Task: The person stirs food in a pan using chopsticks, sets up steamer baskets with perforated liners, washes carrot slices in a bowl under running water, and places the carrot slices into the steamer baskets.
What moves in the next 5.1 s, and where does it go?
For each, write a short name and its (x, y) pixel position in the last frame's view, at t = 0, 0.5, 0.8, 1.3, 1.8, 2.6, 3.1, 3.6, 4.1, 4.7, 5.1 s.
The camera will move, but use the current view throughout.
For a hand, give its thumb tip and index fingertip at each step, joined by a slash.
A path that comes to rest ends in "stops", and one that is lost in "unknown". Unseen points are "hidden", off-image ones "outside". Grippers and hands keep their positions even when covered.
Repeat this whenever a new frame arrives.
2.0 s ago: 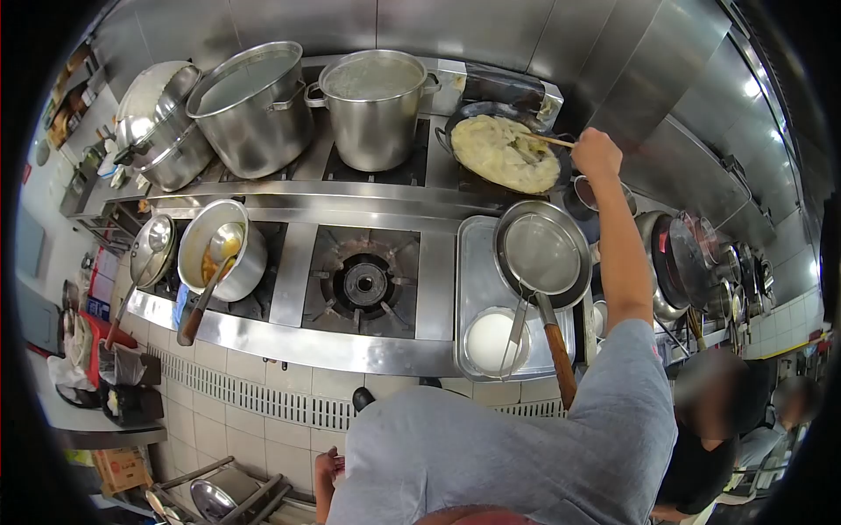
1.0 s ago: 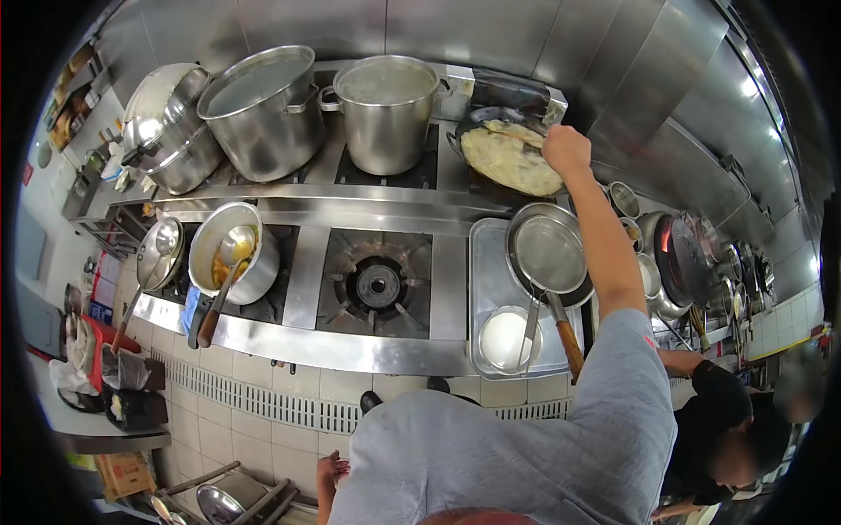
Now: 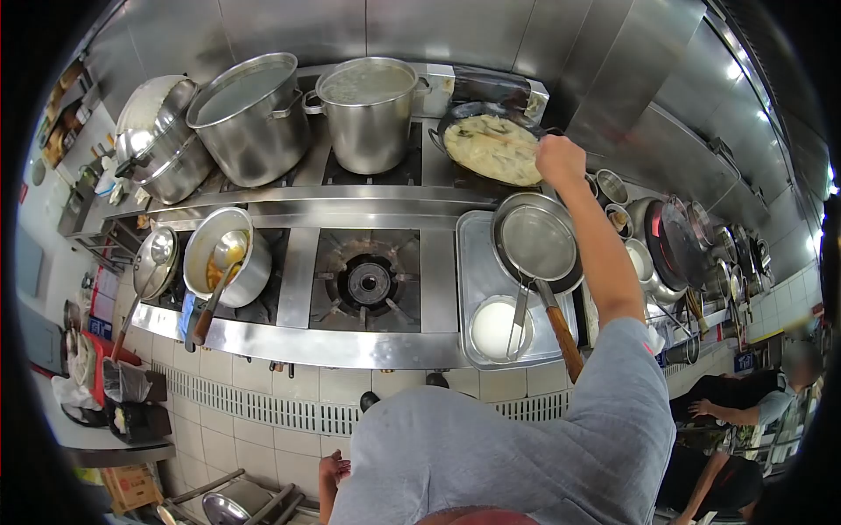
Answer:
long wooden chopsticks: (515, 148) (516, 163) (519, 172) (538, 171) (521, 164) (549, 181) (570, 176) (560, 166) (563, 158) (564, 162) (562, 154)
right hand: (544, 148)/(547, 151) (560, 170)/(564, 174) (565, 180)/(570, 184) (574, 183)/(578, 188) (554, 179)/(560, 183) (588, 187)/(592, 190) (607, 185)/(612, 192) (597, 174)/(601, 177) (597, 169)/(601, 173) (596, 167)/(600, 172) (591, 162)/(594, 166)

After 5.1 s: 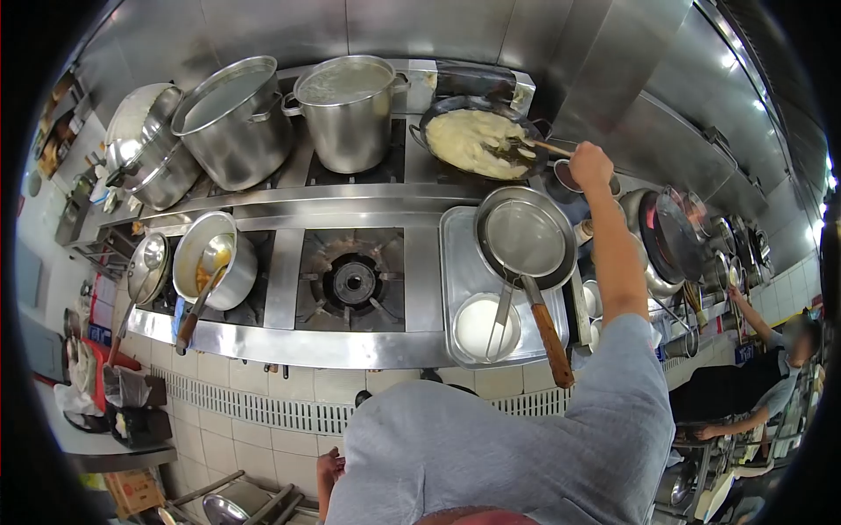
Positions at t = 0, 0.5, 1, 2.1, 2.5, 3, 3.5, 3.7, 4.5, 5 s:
long wooden chopsticks: (545, 146) (505, 152) (504, 165) (544, 159) (504, 157) (501, 146) (495, 134) (479, 138) (538, 129) (513, 155)
left hand: (339, 448)/(339, 450) (342, 452)/(342, 453) (340, 450)/(341, 451) (335, 449)/(337, 449) (337, 456)/(339, 455) (340, 461)/(342, 459) (342, 461)/(344, 459) (342, 463)/(344, 460) (350, 470)/(350, 465) (338, 464)/(339, 459)
right hand: (576, 153)/(579, 156) (546, 160)/(548, 162) (541, 172)/(549, 175) (579, 171)/(584, 175) (533, 162)/(538, 167) (521, 147)/(528, 152) (523, 136)/(525, 139) (513, 139)/(519, 144) (571, 140)/(575, 143) (548, 159)/(551, 161)

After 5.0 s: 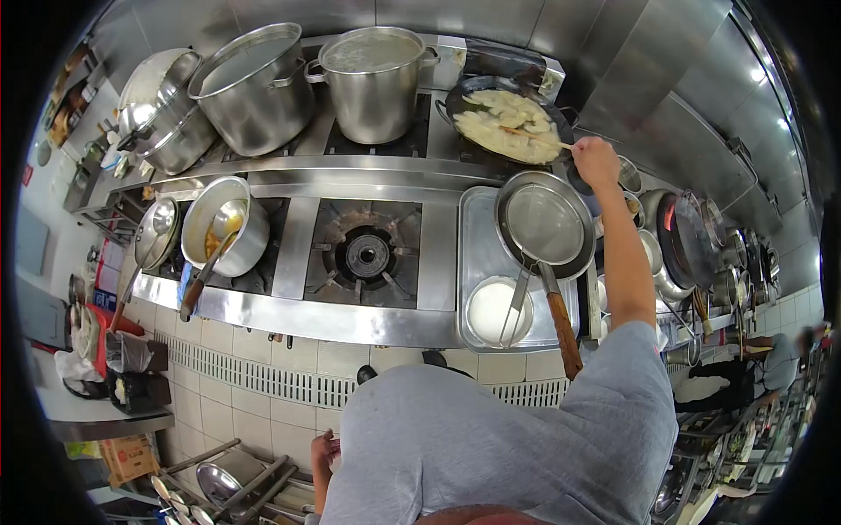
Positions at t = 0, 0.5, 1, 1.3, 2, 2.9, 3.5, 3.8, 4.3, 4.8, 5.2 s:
long wooden chopsticks: (541, 139) (550, 106) (543, 130) (553, 116) (554, 138) (562, 162) (572, 177) (558, 166) (555, 156) (558, 153) (540, 152)
left hand: (335, 440)/(337, 434) (342, 446)/(343, 437) (348, 449)/(349, 436) (336, 428)/(341, 431) (346, 436)/(346, 438) (337, 420)/(339, 424) (333, 412)/(335, 419) (331, 411)/(332, 416) (334, 416)/(333, 421) (333, 412)/(334, 414) (330, 412)/(334, 413)
right hand: (577, 147)/(579, 149) (581, 118)/(579, 120) (577, 135)/(577, 139) (584, 130)/(585, 134) (577, 147)/(578, 148) (607, 187)/(606, 192) (612, 199)/(612, 199) (599, 192)/(598, 192) (583, 176)/(584, 179) (591, 179)/(592, 182) (571, 174)/(571, 176)

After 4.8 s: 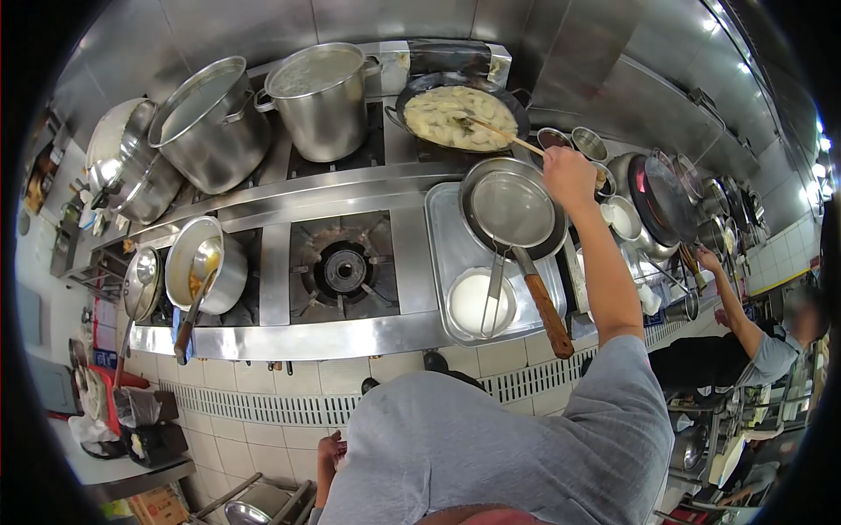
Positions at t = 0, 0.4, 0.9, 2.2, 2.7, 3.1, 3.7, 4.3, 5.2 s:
long wooden chopsticks: (509, 136) (489, 138) (495, 138) (518, 152) (536, 152) (534, 148) (534, 128) (534, 115) (496, 107)
left hand: (341, 429)/(342, 431) (338, 429)/(342, 430) (345, 438)/(345, 447) (339, 430)/(340, 433) (336, 430)/(339, 433) (339, 434)/(341, 437) (345, 437)/(347, 444) (352, 438)/(355, 446) (351, 437)/(356, 443)
right hand: (546, 156)/(548, 158) (524, 155)/(525, 156) (532, 156)/(532, 157) (556, 171)/(559, 176) (572, 169)/(573, 174) (572, 164)/(573, 170) (570, 147)/(572, 149) (563, 124)/(565, 131) (523, 112)/(527, 114)

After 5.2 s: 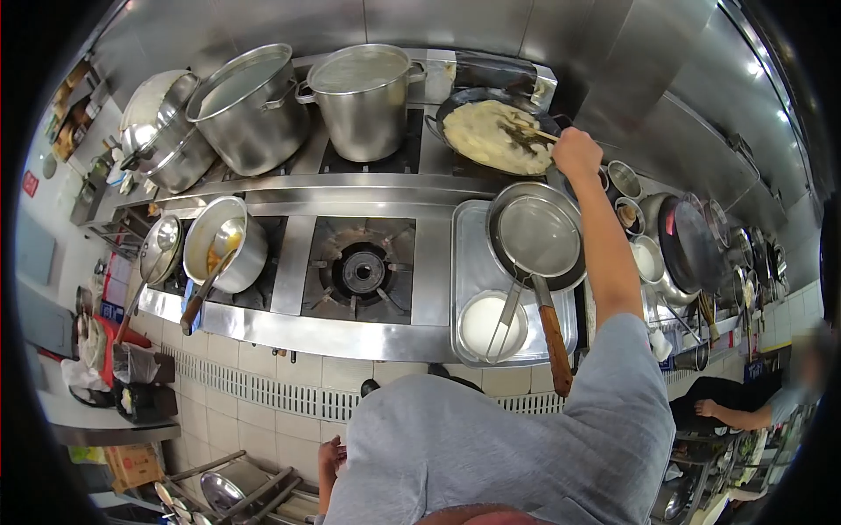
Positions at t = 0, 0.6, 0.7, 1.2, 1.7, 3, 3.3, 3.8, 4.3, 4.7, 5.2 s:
long wooden chopsticks: (535, 131) (515, 131) (511, 134) (503, 141) (507, 148) (558, 222) (483, 274) (479, 364) (558, 407) (553, 351) (503, 382)
left hand: (340, 434)/(344, 441) (340, 438)/(344, 444) (339, 438)/(344, 443) (336, 433)/(338, 437) (332, 434)/(333, 436) (323, 418)/(326, 419) (312, 412)/(314, 420) (308, 420)/(310, 424) (309, 460)/(309, 464) (300, 461)/(302, 467) (257, 467)/(260, 467)
right hand: (562, 140)/(565, 143) (541, 138)/(541, 138) (532, 141)/(533, 143) (527, 151)/(531, 158) (541, 173)/(544, 179) (589, 286)/(591, 282) (519, 390)/(519, 381) (520, 439)/(515, 438) (558, 447)/(554, 447) (554, 377)/(550, 376) (407, 410)/(432, 386)

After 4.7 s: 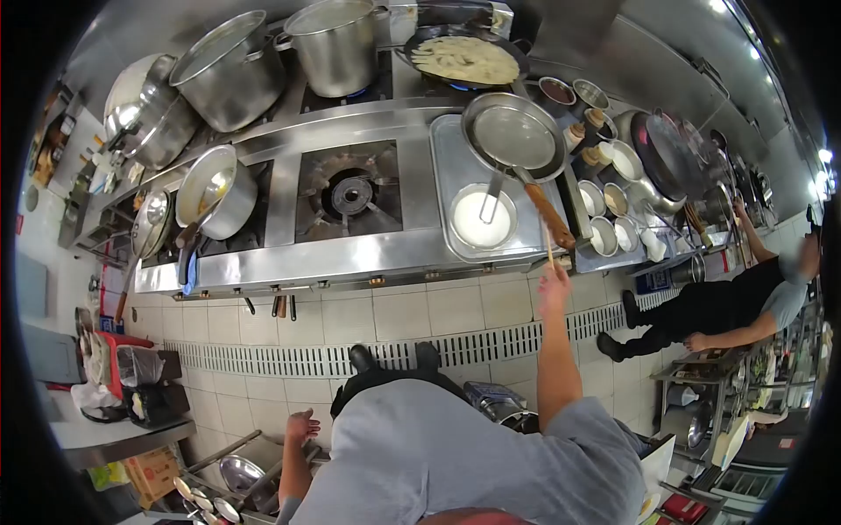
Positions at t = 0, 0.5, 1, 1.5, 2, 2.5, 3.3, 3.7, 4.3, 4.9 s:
long wooden chopsticks: (547, 236) (502, 247) hidden hidden hidden hidden hidden hidden hidden hidden
light bamboo steamer basket: hidden hidden hidden hidden hidden hidden hidden hidden (42, 199) (87, 200)
darker bamboo steamer basket: hidden hidden hidden hidden hidden hidden hidden hidden (44, 189) (88, 195)
left hand: (310, 408)/(314, 416) (269, 430)/(273, 430) (141, 381)/(140, 382) (134, 384)/(138, 386) (84, 318)/(85, 318) (47, 234)/(44, 230) unknown
right hand: (553, 265)/(549, 264) (410, 307)/(432, 278) (165, 378)/(164, 365) (75, 302)/(76, 303) (74, 273)/(74, 267) (69, 211)/(71, 208) unknown

